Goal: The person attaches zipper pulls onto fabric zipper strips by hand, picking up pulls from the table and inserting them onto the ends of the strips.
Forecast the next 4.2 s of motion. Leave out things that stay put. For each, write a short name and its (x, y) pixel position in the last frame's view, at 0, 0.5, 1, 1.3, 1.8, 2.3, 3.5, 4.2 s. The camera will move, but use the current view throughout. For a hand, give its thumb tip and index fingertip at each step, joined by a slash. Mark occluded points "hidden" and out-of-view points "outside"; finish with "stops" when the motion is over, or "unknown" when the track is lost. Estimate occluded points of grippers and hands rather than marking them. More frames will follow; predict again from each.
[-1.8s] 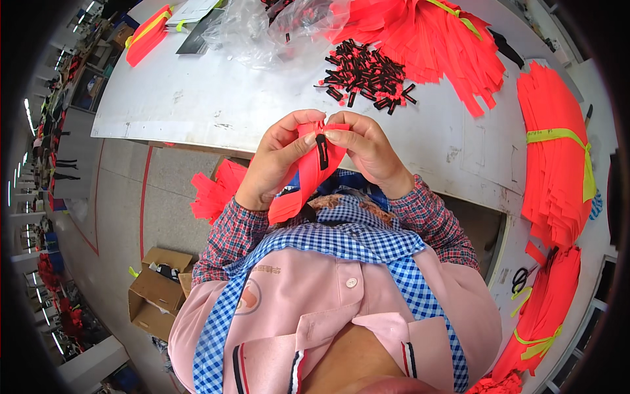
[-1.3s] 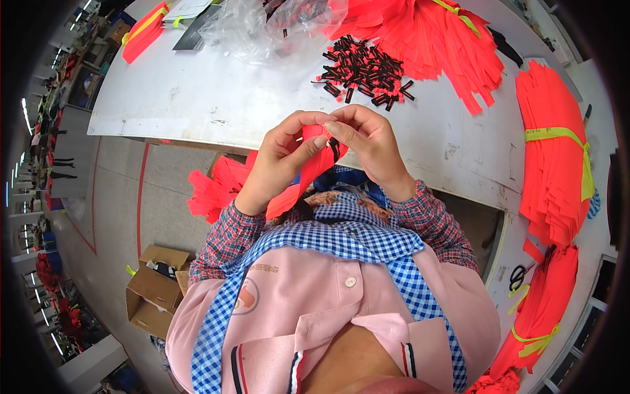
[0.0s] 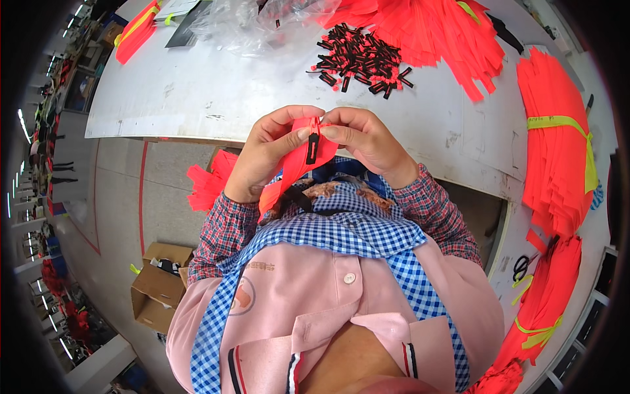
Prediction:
red zipper strip: (294, 165) (295, 166) (297, 186) (315, 177) (318, 160) (315, 171) (299, 166) (309, 154)
black zipper pull: (312, 148) (317, 148) (329, 137) (312, 122) (314, 111) (315, 133) (311, 129) (301, 151)
left hand: (308, 130)/(319, 113) (309, 139)/(318, 126) (316, 168)/(330, 161) (317, 170)/(329, 171) (328, 135)/(318, 87) (319, 149)/(332, 120) (326, 149)/(335, 115) (312, 165)/(327, 145)
right hand: (327, 128)/(317, 131) (324, 134)/(320, 136) (335, 119)/(328, 120) (345, 109)/(338, 107) (346, 118)/(338, 116) (341, 138)/(335, 143) (335, 139)/(332, 134) (330, 159)/(329, 145)

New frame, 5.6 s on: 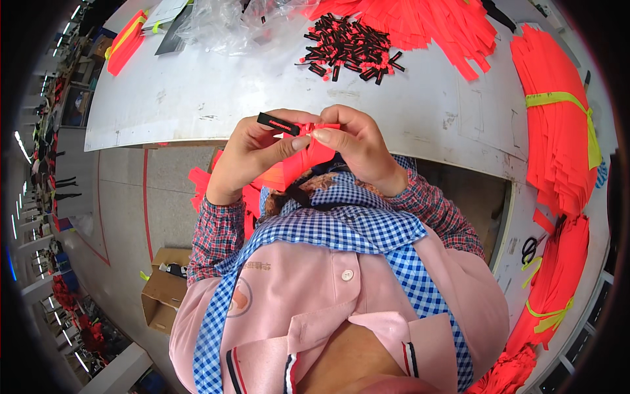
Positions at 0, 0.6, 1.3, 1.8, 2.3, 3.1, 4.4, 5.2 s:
red zipper strip: (300, 163) (289, 146) (304, 150) (306, 158) (293, 145) (274, 115) (181, 108) (291, 169)
black zipper pull: (279, 124) (283, 149) (286, 155) (285, 136) (297, 112) hidden hidden hidden
left hand: (305, 145)/(314, 119) (299, 156)/(313, 137) (303, 160)/(315, 142) (310, 146)/(313, 136) (301, 120)/(309, 101) (281, 85)/(286, 73) (57, 76)/(65, 55) (259, 175)/(254, 136)
right hand: (320, 133)/(314, 133) (311, 155)/(319, 138) (312, 159)/(320, 145) (312, 141)/(322, 136) (319, 120)/(328, 112) (277, 123)/(271, 98) (276, 178)/(272, 156) (329, 178)/(323, 161)

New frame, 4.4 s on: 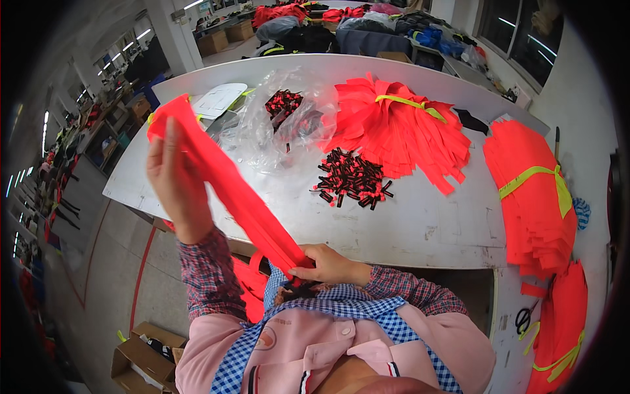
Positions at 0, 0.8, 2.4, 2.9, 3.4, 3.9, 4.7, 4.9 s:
red zipper strip: (241, 202) (303, 269) (325, 243) (325, 242) (327, 225) (322, 230) (319, 249) (318, 253)
black zipper pull: (388, 194) (388, 194) (388, 194) (386, 192) (354, 211) (341, 223) (336, 230) (335, 235)
left hand: (170, 127)/(179, 117) (278, 269)/(277, 240) (322, 239)/(326, 231) (319, 240)/(323, 232) (322, 219)/(325, 210) (331, 224)/(334, 214) (323, 220)/(328, 199) (325, 225)/(332, 207)
right hand: (290, 273)/(289, 257) (331, 277)/(327, 266) (352, 218)/(350, 221) (379, 199)/(386, 200) (362, 206)/(360, 196) (340, 220)/(342, 208) (343, 219)/(335, 217) (341, 222)/(335, 223)

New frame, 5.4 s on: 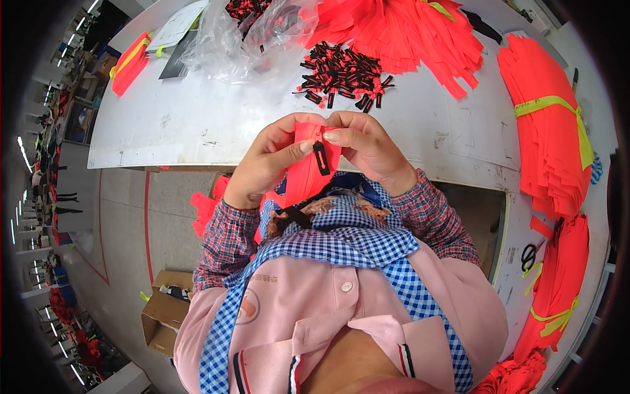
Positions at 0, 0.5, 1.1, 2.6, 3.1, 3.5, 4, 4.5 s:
red zipper strip: (303, 177) (303, 157) (301, 171) (364, 140) (356, 191) (353, 184) (338, 186) (338, 186)
black zipper pull: (321, 158) hidden hidden (315, 202) (316, 199) stops
red zipper strip: hidden hidden hidden (452, 79) (452, 79) (457, 84) (434, 83) outside
left hand: (312, 142)/(323, 119) (311, 155)/(316, 144) (311, 164)/(319, 152) (312, 196)/(317, 190) (317, 200)/(316, 186) (317, 196)/(320, 176) (348, 153)/(357, 123) (286, 10)/(289, 5)
right hand: (330, 134)/(322, 137) (323, 152)/(324, 139) (318, 165)/(323, 152) (450, 87)/(434, 77) (450, 200)/(451, 203) (453, 103)/(458, 96) (430, 87)/(434, 94) (382, 116)/(385, 104)

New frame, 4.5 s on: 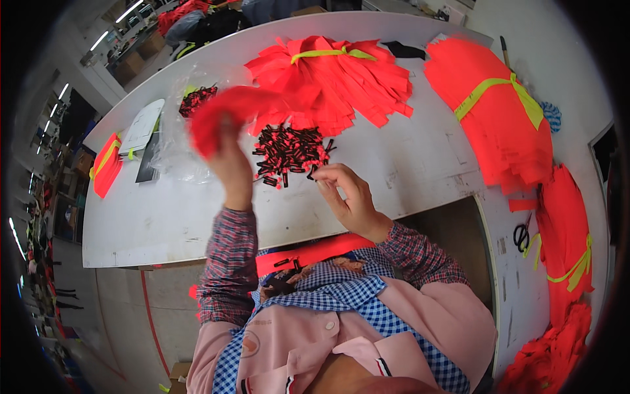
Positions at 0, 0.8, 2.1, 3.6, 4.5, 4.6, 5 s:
red zipper strip: (231, 103) (250, 278) (257, 257) (265, 251) (268, 255) (267, 253) (263, 247)
black zipper pull: (326, 167) (326, 167) (330, 169) (275, 230) (277, 241) (290, 227) hidden
left hand: (220, 120)/(222, 113) (269, 238)/(271, 225) (253, 231)/(253, 220) (266, 216)/(265, 197) (269, 226)/(274, 207) (274, 228)/(273, 205) (275, 239)/(278, 229)
right hand: (320, 186)/(319, 176) (270, 222)/(270, 218) (323, 159)/(330, 159) (282, 215)/(278, 212) (282, 217)/(279, 221) (282, 213)/(277, 214) (280, 239)/(275, 228)

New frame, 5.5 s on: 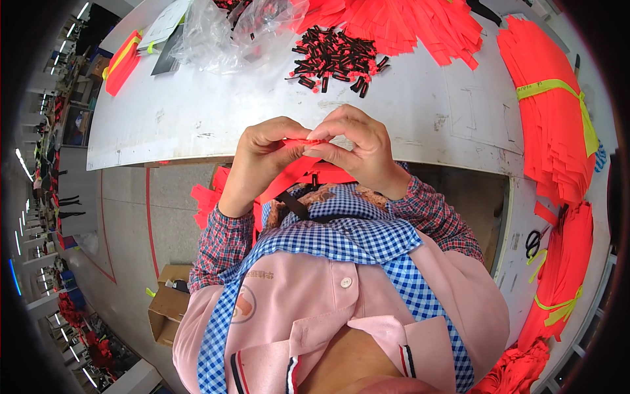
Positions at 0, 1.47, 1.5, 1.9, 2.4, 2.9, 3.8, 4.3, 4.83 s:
red zipper strip: (295, 158) (281, 173) (281, 172) (373, 103) (269, 98) (127, 220) (213, 160) (295, 137) (303, 158)
black zipper pull: hidden (317, 148) (317, 147) (320, 172) (241, 133) (150, 230) hidden hidden hidden
left hand: (307, 149)/(313, 138) (316, 131)/(316, 125) (316, 129)/(316, 123) (312, 165)/(318, 158) (164, 197)/(165, 188) (58, 235)/(54, 225) (204, 142)/(206, 138) (293, 133)/(299, 117) (300, 147)/(304, 135)
right hand: (313, 150)/(313, 136) (317, 121)/(319, 121) (317, 120)/(320, 121) (463, 47)/(452, 40) (434, 38)/(422, 33) (368, 315)/(332, 318) (340, 310)/(322, 301) (305, 129)/(306, 124) (313, 138)/(314, 149)

